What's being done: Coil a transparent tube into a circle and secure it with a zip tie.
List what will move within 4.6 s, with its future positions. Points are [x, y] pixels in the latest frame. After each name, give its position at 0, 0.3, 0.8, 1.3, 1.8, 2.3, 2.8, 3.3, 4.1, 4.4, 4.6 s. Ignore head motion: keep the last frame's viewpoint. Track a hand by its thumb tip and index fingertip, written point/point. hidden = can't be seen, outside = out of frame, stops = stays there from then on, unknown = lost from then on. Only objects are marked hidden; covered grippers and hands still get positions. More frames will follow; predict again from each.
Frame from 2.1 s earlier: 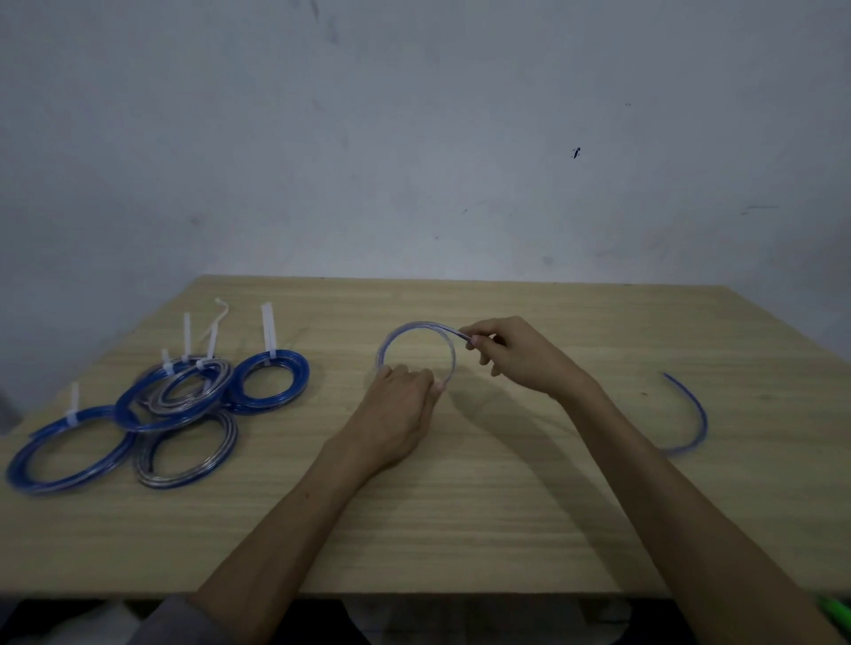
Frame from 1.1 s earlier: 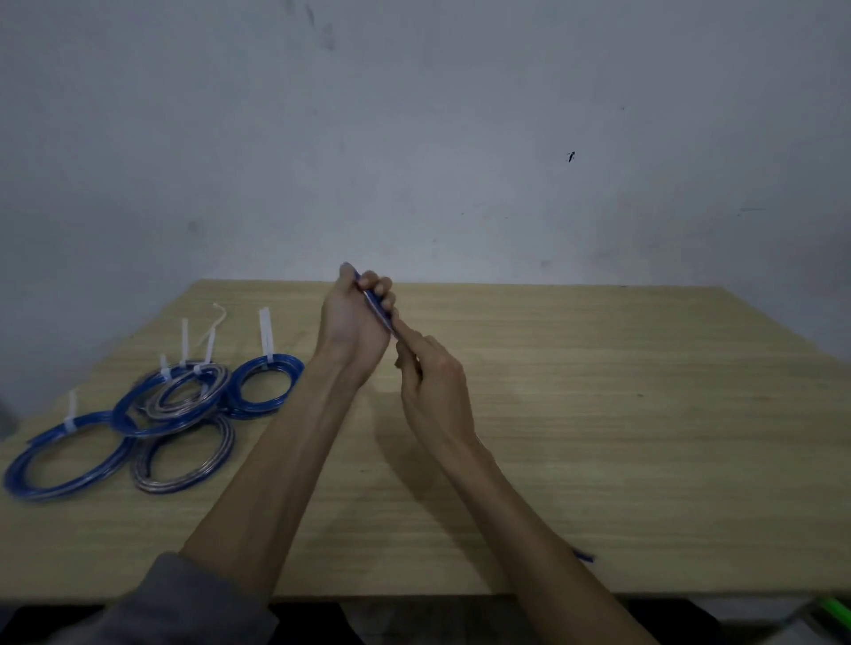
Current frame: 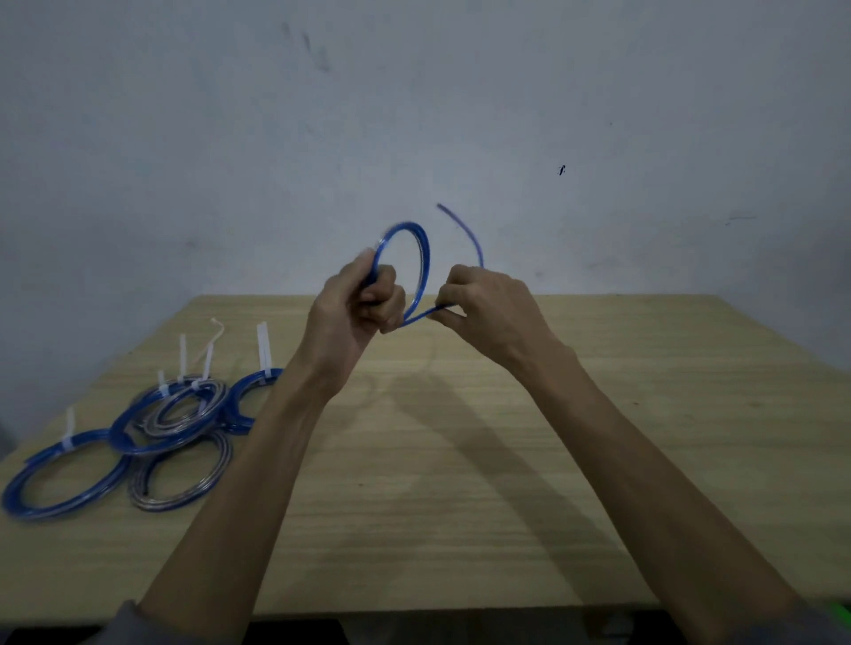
transparent bluish tube: [402, 273] [447, 333] [406, 375] [407, 349] [409, 360] [412, 365] [432, 373] [435, 376] [427, 391] stops
left hand: [376, 253]/[363, 301] [433, 326]/[404, 367] [436, 384]/[421, 418] [440, 347]/[446, 369] [430, 347]/[456, 361] [424, 340]/[449, 344] [408, 332]/[405, 335] [409, 355]/[414, 359] stops
right hand: [430, 306]/[441, 301] [439, 327]/[453, 317] [485, 335]/[499, 328] [471, 368]/[459, 348] [436, 376]/[427, 375] [436, 374]/[433, 359] [460, 371]/[454, 370] [470, 371]/[464, 364] [460, 380]/[453, 370] stops

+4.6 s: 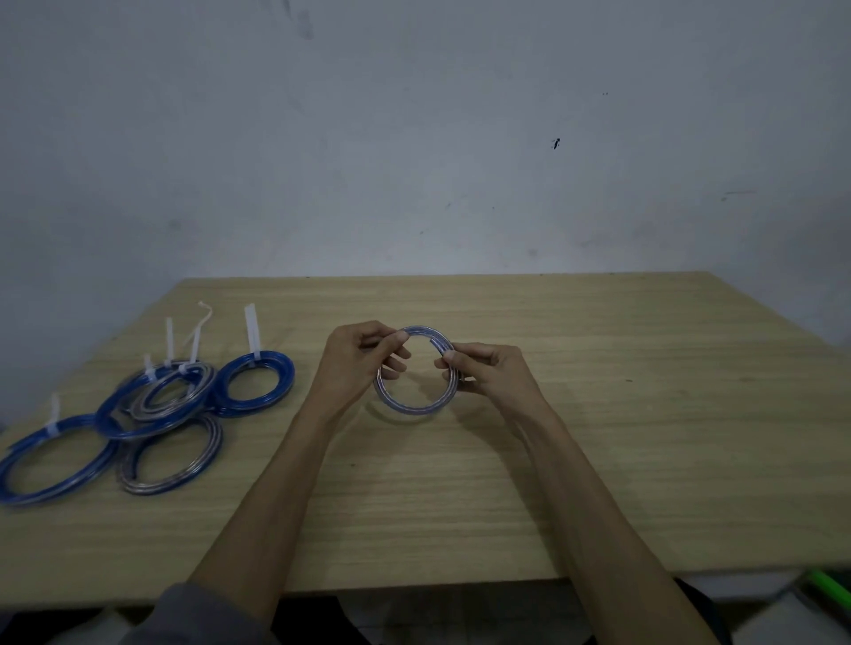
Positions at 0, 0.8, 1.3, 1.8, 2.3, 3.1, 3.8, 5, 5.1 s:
transparent bluish tube: [415, 371] [328, 324] [209, 288] [155, 285] [157, 270] [389, 300] [419, 314] stops
white zip tie: [207, 313] [207, 313] [207, 313] [199, 301] [263, 288] [388, 263] [437, 299] [416, 283] [417, 288]
left hand: [404, 334]/[405, 341] [317, 279]/[325, 299] [196, 236]/[195, 266] [136, 241]/[147, 265] [130, 227]/[147, 252] [359, 272]/[377, 283] [398, 289]/[413, 305] [401, 287]/[416, 287] [404, 290]/[418, 289]
right hand: [450, 357]/[443, 351] [339, 286]/[330, 282] [215, 241]/[209, 239] [209, 290]/[208, 300] [216, 272]/[216, 276] [400, 278]/[397, 284] [419, 290]/[418, 296] [425, 283]/[423, 308] [424, 288]/[421, 310]

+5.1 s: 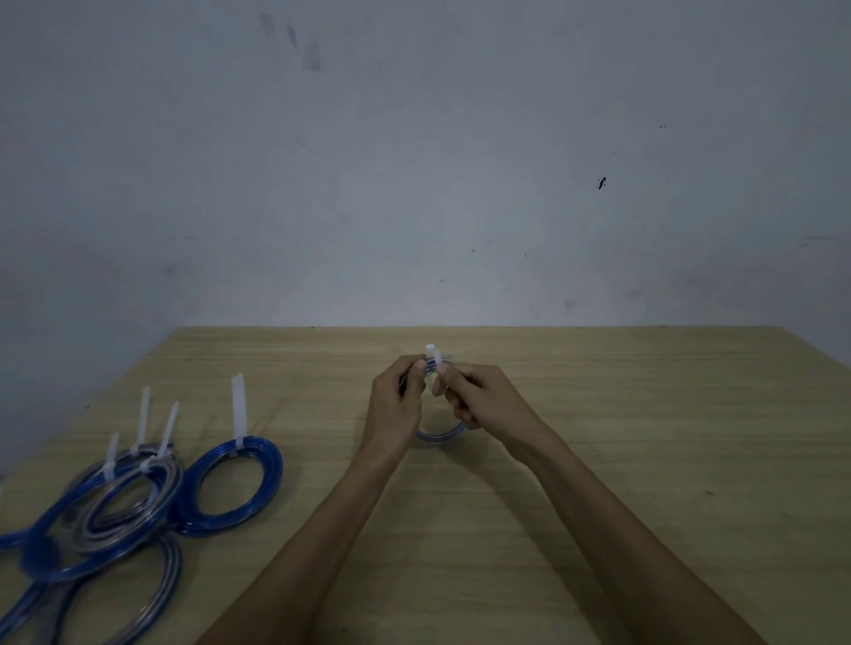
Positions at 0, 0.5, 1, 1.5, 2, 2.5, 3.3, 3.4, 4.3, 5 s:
transparent bluish tube: [436, 399] [445, 404] [462, 416] [468, 426] [474, 437] [472, 436] [469, 440] [457, 439] [239, 436] [112, 500]
white zip tie: [433, 364] [448, 366] [466, 373] [473, 378] [479, 383] [475, 383] [479, 373] [465, 367] [230, 386] [86, 468]
left hand: [417, 364]/[434, 362] [434, 367]/[453, 361] [450, 371]/[471, 366] [459, 376]/[477, 369] [463, 384]/[484, 378] [474, 375]/[479, 386] [469, 380]/[478, 388] [458, 377]/[467, 384] [207, 390]/[234, 392] [58, 470]/[46, 484]
right hand: [442, 366]/[438, 396] [447, 352]/[447, 376] [460, 345]/[458, 360] [470, 351]/[473, 366] [479, 342]/[485, 353] [477, 343]/[481, 355] [485, 334]/[475, 348] [466, 349]/[457, 367] [268, 395]/[259, 406] [137, 459]/[148, 465]

